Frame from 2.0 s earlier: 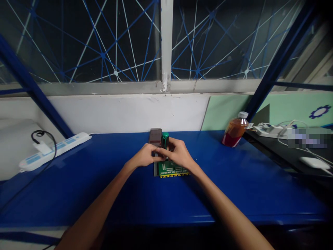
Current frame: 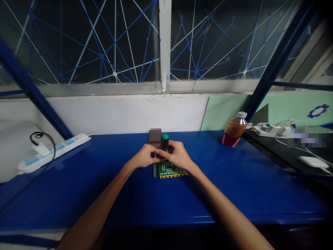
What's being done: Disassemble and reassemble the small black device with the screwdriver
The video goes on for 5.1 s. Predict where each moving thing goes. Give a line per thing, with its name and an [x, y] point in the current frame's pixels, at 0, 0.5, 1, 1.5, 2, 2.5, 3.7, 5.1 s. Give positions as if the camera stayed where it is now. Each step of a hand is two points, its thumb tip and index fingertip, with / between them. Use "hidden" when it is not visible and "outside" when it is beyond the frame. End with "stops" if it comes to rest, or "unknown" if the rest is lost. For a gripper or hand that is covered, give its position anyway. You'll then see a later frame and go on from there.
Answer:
right hand: [157, 150]/[161, 152] [158, 148]/[161, 151] [158, 148]/[161, 151] [158, 148]/[161, 152] [158, 148]/[161, 151] [160, 145]/[165, 150] [160, 146]/[164, 151] [162, 143]/[166, 147]

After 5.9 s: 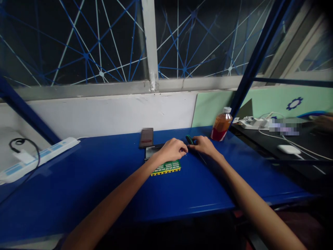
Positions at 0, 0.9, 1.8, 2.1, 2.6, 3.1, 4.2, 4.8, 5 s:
green and black screwdriver: [190, 142] [186, 144] [185, 149] [185, 149] [185, 149] [185, 149] [185, 149] [185, 149] hidden
green circuit board with yellow ports: [166, 167] [168, 165] [165, 158] [163, 155] [165, 148] [167, 145] stops
left hand: [183, 152]/[187, 154] [168, 177]/[166, 162] [163, 165]/[162, 151] [160, 161]/[160, 147] [156, 156]/[155, 140] [153, 152]/[152, 137] [153, 152]/[152, 136] [155, 153]/[154, 138] [156, 150]/[156, 144]
right hand: [189, 146]/[192, 145] [185, 147]/[190, 144] [173, 155]/[177, 148] [171, 164]/[172, 144] [173, 155]/[175, 139] [176, 151]/[178, 136] [175, 151]/[177, 137] [174, 151]/[178, 136] [178, 143]/[178, 140]

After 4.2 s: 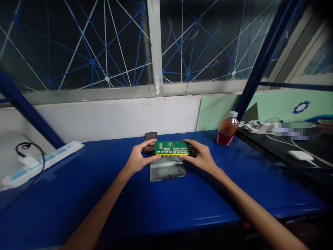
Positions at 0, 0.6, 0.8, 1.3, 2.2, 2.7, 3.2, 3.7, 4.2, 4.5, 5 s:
left hand: [159, 157]/[158, 141] [161, 158]/[160, 143] [162, 155]/[161, 149] [156, 146]/[152, 158] [159, 148]/[153, 164] [159, 148]/[154, 163] [158, 148]/[156, 162] [158, 147]/[155, 158] [159, 149]/[161, 151] [161, 155]/[163, 153] [160, 161]/[162, 149]
right hand: [181, 156]/[183, 141] [181, 156]/[184, 141] [185, 148]/[184, 144] [186, 149]/[180, 147] [189, 142]/[189, 155] [189, 144]/[193, 154] [186, 148]/[193, 160] [185, 148]/[188, 154] [187, 146]/[186, 148] [187, 147]/[187, 146] [184, 152]/[180, 148]

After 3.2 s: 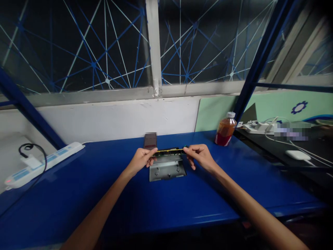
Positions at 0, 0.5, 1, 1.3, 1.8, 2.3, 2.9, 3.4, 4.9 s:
green circuit board with yellow ports: [170, 152] [168, 150] [169, 148] [171, 149] [169, 154] [169, 153] [169, 152] [170, 169] [169, 171]
left hand: [157, 149]/[155, 162] [157, 148]/[154, 158] [158, 150]/[160, 151] [160, 155]/[162, 153] [159, 161]/[161, 149] [159, 162]/[161, 144] [158, 158]/[160, 144] [160, 183]/[161, 164] [162, 187]/[165, 167]
right hand: [184, 148]/[191, 160] [184, 148]/[186, 154] [186, 146]/[185, 148] [185, 147]/[185, 146] [183, 152]/[179, 148] [179, 160]/[179, 143] [179, 157]/[179, 143] [181, 179]/[179, 160] [179, 176]/[177, 159]

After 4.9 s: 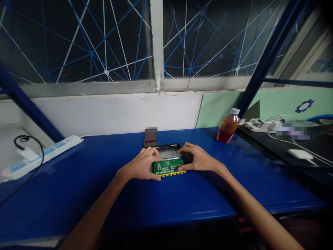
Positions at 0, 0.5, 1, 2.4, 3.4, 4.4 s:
green and black screwdriver: hidden [188, 140] [192, 140] [198, 128] [188, 134] [190, 133]
left hand: [162, 182]/[165, 163] [170, 179]/[170, 159] unknown
right hand: [179, 172]/[178, 155] [183, 140]/[188, 138] [186, 141]/[189, 141] [200, 120]/[197, 122] [189, 127]/[188, 127] [193, 126]/[193, 123]

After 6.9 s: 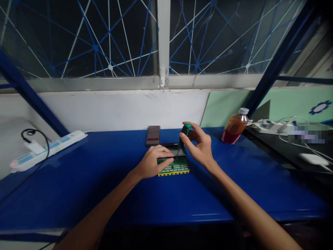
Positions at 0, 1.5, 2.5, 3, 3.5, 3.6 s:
green and black screwdriver: [185, 134] [175, 142] [177, 144] [177, 143] [181, 146] [181, 146]
left hand: [173, 160]/[176, 159] [176, 162]/[178, 164] stops
right hand: [182, 134]/[183, 123] [173, 151]/[173, 133] stops

